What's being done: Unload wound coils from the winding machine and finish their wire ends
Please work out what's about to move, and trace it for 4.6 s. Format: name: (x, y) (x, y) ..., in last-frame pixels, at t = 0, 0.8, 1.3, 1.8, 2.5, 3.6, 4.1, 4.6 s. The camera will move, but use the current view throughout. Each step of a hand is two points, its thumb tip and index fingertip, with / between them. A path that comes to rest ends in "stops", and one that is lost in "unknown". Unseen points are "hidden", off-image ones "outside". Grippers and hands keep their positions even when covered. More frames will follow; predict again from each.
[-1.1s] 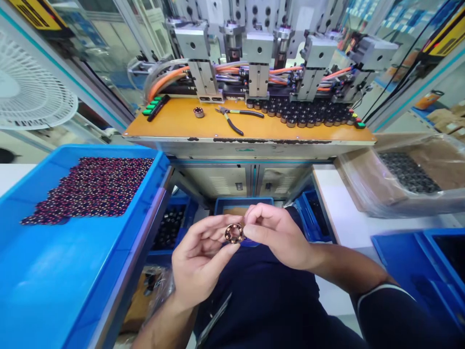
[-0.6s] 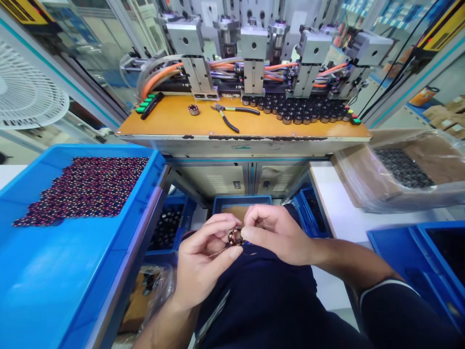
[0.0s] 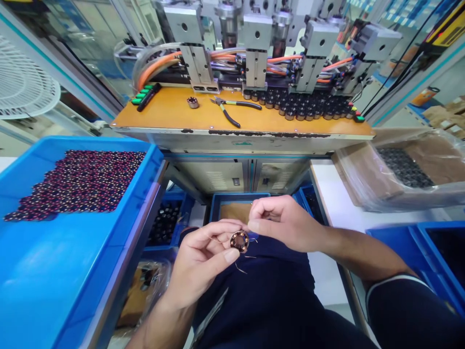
copper-wound stator coil: (239, 242) (242, 247) (239, 245) (238, 247) (235, 251) (234, 254) (236, 240) (240, 249)
left hand: (240, 251)/(239, 229) (242, 257)/(244, 234) (238, 255)/(237, 232) (237, 259)/(237, 234) (237, 270)/(237, 236) (234, 274)/(243, 241) (239, 248)/(238, 234) (205, 245)/(247, 237)
right hand: (245, 231)/(257, 232) (234, 221)/(245, 227) (242, 236)/(246, 241) (245, 236)/(249, 246) (242, 242)/(245, 252) (246, 255)/(245, 252) (249, 244)/(249, 246) (251, 255)/(249, 256)

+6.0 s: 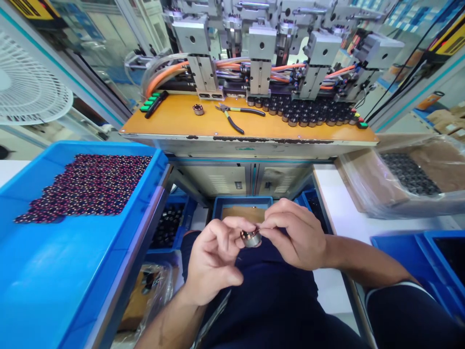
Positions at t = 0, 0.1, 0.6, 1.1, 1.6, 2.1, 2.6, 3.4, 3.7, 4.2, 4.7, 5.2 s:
copper-wound stator coil: (251, 238) (250, 240) (247, 229) (256, 241) (252, 236) (245, 224) (256, 222) (251, 228) (243, 225) (247, 232) (221, 227) (194, 231)
wire cutters with black and green handles: (233, 114) (233, 114) (233, 114) (233, 114) (233, 114) (233, 114) (233, 114) (233, 114) (233, 114) (233, 114) (233, 113) (241, 129)
left hand: (243, 278)/(226, 252) (223, 270)/(228, 237) (250, 245)/(241, 231) (246, 233)/(263, 246) (254, 248)/(234, 247) (247, 238)/(238, 228) (227, 214)/(223, 200) (254, 236)/(255, 220) (246, 232)/(248, 219) (246, 242)/(252, 229) (224, 238)/(224, 233) (198, 242)/(191, 237)
right hand: (265, 228)/(263, 233) (265, 236)/(263, 241) (265, 229)/(263, 233) (268, 237)/(266, 245) (265, 224)/(266, 230) (249, 232)/(260, 236) (259, 221)/(258, 217) (262, 229)/(262, 234) (278, 209)/(281, 221) (257, 228)/(265, 233) (232, 115)/(244, 122) (242, 144)/(244, 130)

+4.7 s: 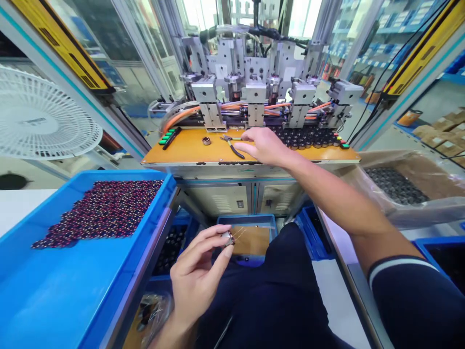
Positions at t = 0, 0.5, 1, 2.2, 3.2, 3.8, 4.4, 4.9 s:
copper-wound stator coil: (227, 238) (204, 243) (224, 233) (233, 239) (237, 242) (235, 241) (219, 243) (193, 243)
wire cutters with black and green handles: (235, 143) (240, 155) (270, 254) (271, 250) (269, 260) (268, 256) (253, 141) (242, 140)
left hand: (229, 248)/(230, 243) (207, 254)/(204, 246) (226, 243)/(226, 236) (234, 248)/(233, 244) (240, 253)/(222, 242) (238, 253)/(217, 244) (211, 247)/(215, 224) (188, 246)/(193, 234)
right hand: (234, 146)/(244, 150) (243, 167)/(244, 155) (282, 286)/(259, 245) (281, 278)/(258, 241) (287, 294)/(257, 249) (281, 287)/(255, 247) (258, 157)/(252, 142) (242, 147)/(245, 143)

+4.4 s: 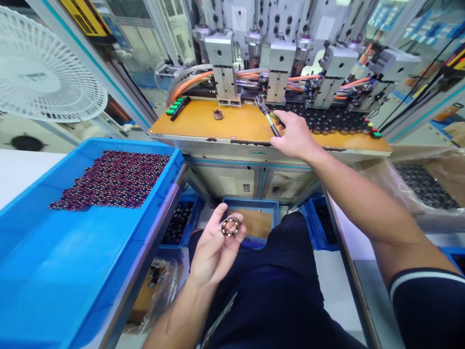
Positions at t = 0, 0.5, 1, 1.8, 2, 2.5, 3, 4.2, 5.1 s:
copper-wound stator coil: (230, 227) (202, 223) (74, 225) hidden hidden hidden hidden hidden hidden
copper-wound stator coil: (218, 114) (218, 114) (218, 114) (218, 114) (218, 114) (217, 115) (238, 224) (251, 233) (260, 235)
wire cutters with black and green handles: (272, 118) (257, 117) (256, 118) (255, 119) (254, 117) (259, 121) stops
left hand: (223, 231)/(226, 206) (197, 225)/(201, 214) (73, 215)/(73, 217) (90, 182)/(71, 182) (160, 128)/(146, 115) (227, 117)/(213, 96) (248, 232)/(223, 204) (254, 242)/(236, 215) (262, 251)/(261, 224)
right hand: (276, 138)/(270, 119) (257, 126)/(261, 122) (257, 125)/(262, 120) (256, 126)/(258, 123) (253, 124)/(257, 122) (250, 122)/(258, 98) (270, 231)/(264, 237) (262, 240)/(270, 238) (265, 235)/(275, 240)

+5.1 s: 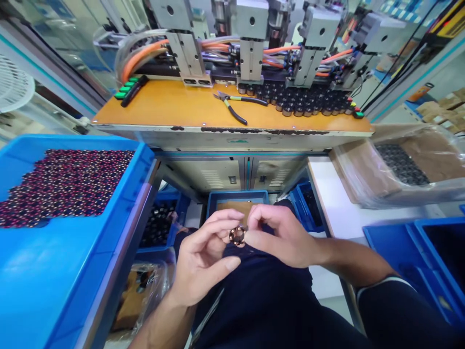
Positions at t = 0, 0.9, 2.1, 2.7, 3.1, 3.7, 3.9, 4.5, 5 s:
copper-wound stator coil: (238, 236) (252, 261) (241, 262) (239, 262) (238, 261) (239, 271) (239, 269) (244, 248) (241, 239)
left hand: (240, 255)/(238, 224) (253, 270)/(259, 247) (247, 284)/(246, 243) (248, 291)/(243, 250) (248, 292)/(245, 249) (240, 306)/(249, 257) (241, 304)/(251, 263) (254, 280)/(248, 227) (244, 272)/(234, 255)
right hand: (242, 238)/(255, 240) (239, 254)/(240, 245) (249, 252)/(254, 264) (250, 253)/(256, 263) (251, 259)/(257, 269) (256, 280)/(253, 268) (257, 278)/(255, 268) (257, 251)/(255, 254) (258, 238)/(255, 244)

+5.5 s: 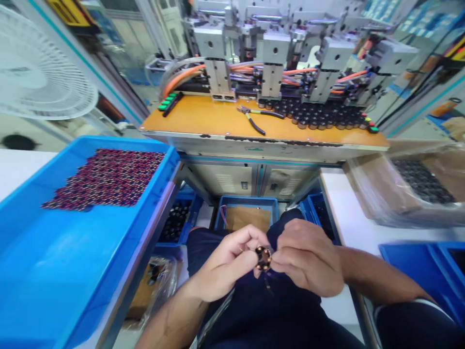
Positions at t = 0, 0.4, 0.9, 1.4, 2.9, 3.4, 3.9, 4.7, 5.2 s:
copper-wound stator coil: (262, 258) (258, 251) (255, 248) (256, 260) (256, 230) (253, 231) (259, 224) (251, 225) (254, 230)
left hand: (258, 251)/(269, 250) (257, 296)/(232, 276) (254, 267)/(256, 247) (231, 252)/(267, 245) (255, 243)/(248, 228) (254, 245)/(246, 231) (263, 243)/(255, 216) (254, 233)/(255, 223) (251, 241)/(259, 232)
right hand: (277, 262)/(275, 263) (276, 241)/(271, 248) (270, 249)/(267, 256) (274, 248)/(268, 257) (269, 224)/(273, 232) (254, 247)/(253, 246) (263, 227)/(263, 222) (278, 218)/(281, 228) (268, 228)/(270, 229)

